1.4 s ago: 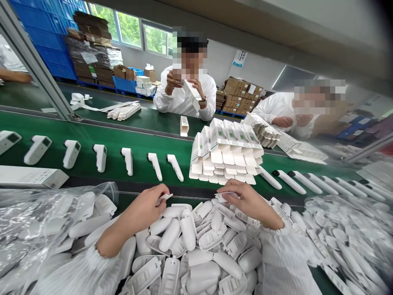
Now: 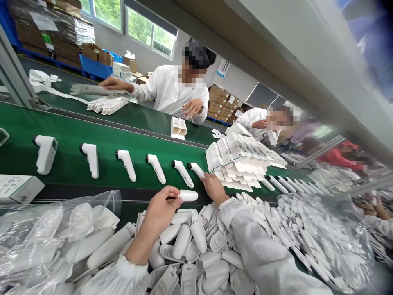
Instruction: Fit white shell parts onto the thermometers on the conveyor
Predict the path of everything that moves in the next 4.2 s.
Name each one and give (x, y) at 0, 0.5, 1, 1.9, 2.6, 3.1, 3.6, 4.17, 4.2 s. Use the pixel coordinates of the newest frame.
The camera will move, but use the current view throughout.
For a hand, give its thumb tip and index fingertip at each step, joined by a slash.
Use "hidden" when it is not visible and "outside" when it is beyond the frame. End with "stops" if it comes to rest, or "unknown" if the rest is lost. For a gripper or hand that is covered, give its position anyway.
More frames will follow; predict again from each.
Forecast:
white plastic shell cover: (188, 196) (200, 182) (208, 180) hidden hidden hidden hidden hidden hidden
white plastic shell cover: (182, 217) (188, 216) (192, 216) (198, 179) hidden hidden hidden hidden hidden
white plastic shell cover: hidden hidden hidden (186, 212) (195, 202) (201, 182) (201, 175) hidden hidden
white plastic shell cover: hidden hidden hidden hidden hidden (172, 197) (184, 198) (196, 185) (197, 181)
left hand: (183, 198)/(180, 195) (189, 220)/(192, 208) (183, 222)/(192, 217) (180, 218)/(185, 204) (188, 205)/(192, 202) (177, 190)/(174, 190) (184, 194)/(179, 193) (171, 224)/(172, 209) (164, 230)/(169, 215)
right hand: (203, 177)/(204, 176) (198, 185)/(195, 181) (208, 179)/(206, 173) (201, 183)/(195, 172) (198, 185)/(188, 193) (197, 183)/(195, 178) (202, 177)/(200, 170) (195, 186)/(189, 183) (196, 183)/(191, 179)

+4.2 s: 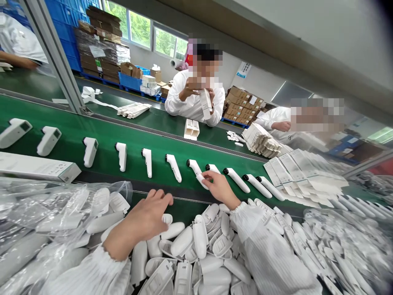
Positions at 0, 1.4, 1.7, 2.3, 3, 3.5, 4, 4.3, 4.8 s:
white plastic shell cover: (166, 219) (205, 181) (206, 177) hidden hidden hidden hidden hidden hidden
white plastic shell cover: hidden hidden hidden (174, 197) (206, 180) (212, 175) hidden hidden hidden
white plastic shell cover: hidden hidden hidden hidden (188, 216) (187, 205) (190, 198) (186, 194) (207, 217)
left hand: (165, 222)/(172, 209) (169, 240)/(179, 222) (165, 223)/(170, 220) (174, 204)/(177, 198) (180, 218)/(190, 213) (177, 199)/(181, 206) (177, 193)/(180, 190) (189, 198)/(190, 207) (206, 215)/(214, 227)
right hand: (202, 181)/(197, 178) (204, 181)/(202, 178) (207, 179)/(205, 170) (206, 183)/(206, 172) (209, 182)/(206, 174) (208, 184)/(204, 174) (194, 205)/(184, 195) (187, 202)/(183, 192) (204, 209)/(190, 203)

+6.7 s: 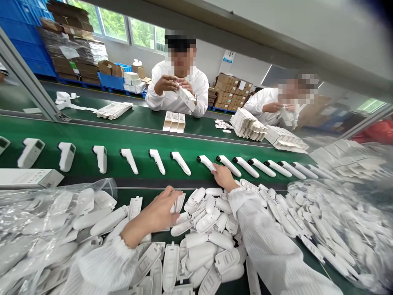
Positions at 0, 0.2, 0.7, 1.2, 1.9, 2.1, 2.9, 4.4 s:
white plastic shell cover: (178, 203) (178, 197) (163, 184) (162, 181) (183, 191) (192, 181) (180, 184) hidden
left hand: (177, 214)/(184, 195) (173, 204)/(179, 185) (168, 184)/(171, 181) (162, 183)/(166, 184) (181, 190)/(177, 200) (181, 200)/(184, 189) (179, 181)/(181, 185) (190, 162)/(192, 169)
right hand: (213, 171)/(212, 166) (216, 170)/(216, 166) (163, 212)/(170, 200) (208, 170)/(204, 161) (186, 194)/(178, 185) (191, 183)/(186, 179) (180, 186)/(179, 178) (193, 189)/(187, 192)

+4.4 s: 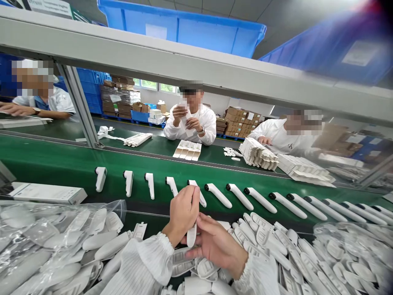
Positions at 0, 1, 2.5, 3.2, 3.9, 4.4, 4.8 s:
white plastic shell cover: hidden hidden (185, 202) (212, 200) (223, 197) (227, 194) (233, 192)
white plastic shell cover: hidden hidden hidden (191, 229) (191, 223) (203, 218) (207, 221)
left hand: (196, 188)/(198, 196) (206, 226)/(204, 223) (194, 205)/(190, 197) (197, 227)/(199, 210) (195, 217)/(192, 216) (203, 215)/(199, 209) (207, 219)/(203, 213)
right hand: (197, 217)/(192, 220) (223, 203)/(215, 195) (225, 204)/(220, 196) (209, 196)/(206, 191) (222, 200)/(219, 191) (225, 196)/(228, 189) (228, 189)/(232, 186)

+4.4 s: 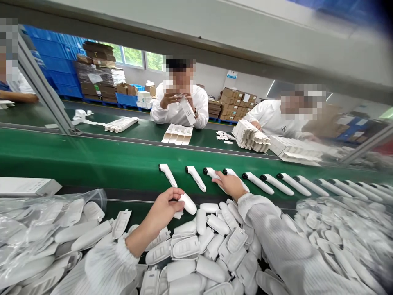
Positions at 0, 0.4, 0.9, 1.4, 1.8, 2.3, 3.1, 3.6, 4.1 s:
white thermometer with black tip: (168, 175) (168, 175) (168, 175) (168, 175) (168, 175) (201, 174) (129, 194) (112, 201) (119, 201)
white plastic shell cover: (216, 178) (222, 176) (234, 179) hidden hidden hidden hidden hidden hidden
white plastic shell cover: (188, 203) (192, 206) (205, 196) (228, 184) (228, 178) hidden hidden hidden hidden
white plastic shell cover: hidden hidden hidden (179, 211) (178, 210) (179, 206) (156, 216) (140, 231) (142, 229)
left hand: (188, 201)/(185, 195) (192, 205)/(189, 198) (201, 197)/(196, 194) (173, 216)/(189, 197) (168, 224)/(194, 210) (180, 197)/(180, 198) (133, 170)/(162, 170) (114, 183)/(150, 199) (113, 183)/(151, 199)
right hand: (214, 180)/(218, 173) (217, 172)/(222, 170) (234, 181)/(234, 176) (227, 185)/(224, 179) (228, 181)/(228, 172) (201, 177)/(200, 178) (146, 206)/(159, 179) (134, 237)/(154, 196) (137, 238)/(156, 193)

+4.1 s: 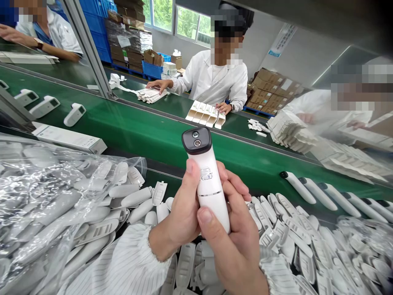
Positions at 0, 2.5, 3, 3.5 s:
white thermometer with black tip: (208, 179) (260, 182) stops
left hand: (190, 154)/(225, 182) (134, 255)/(131, 221) (85, 255)/(68, 231) (106, 250)/(92, 223)

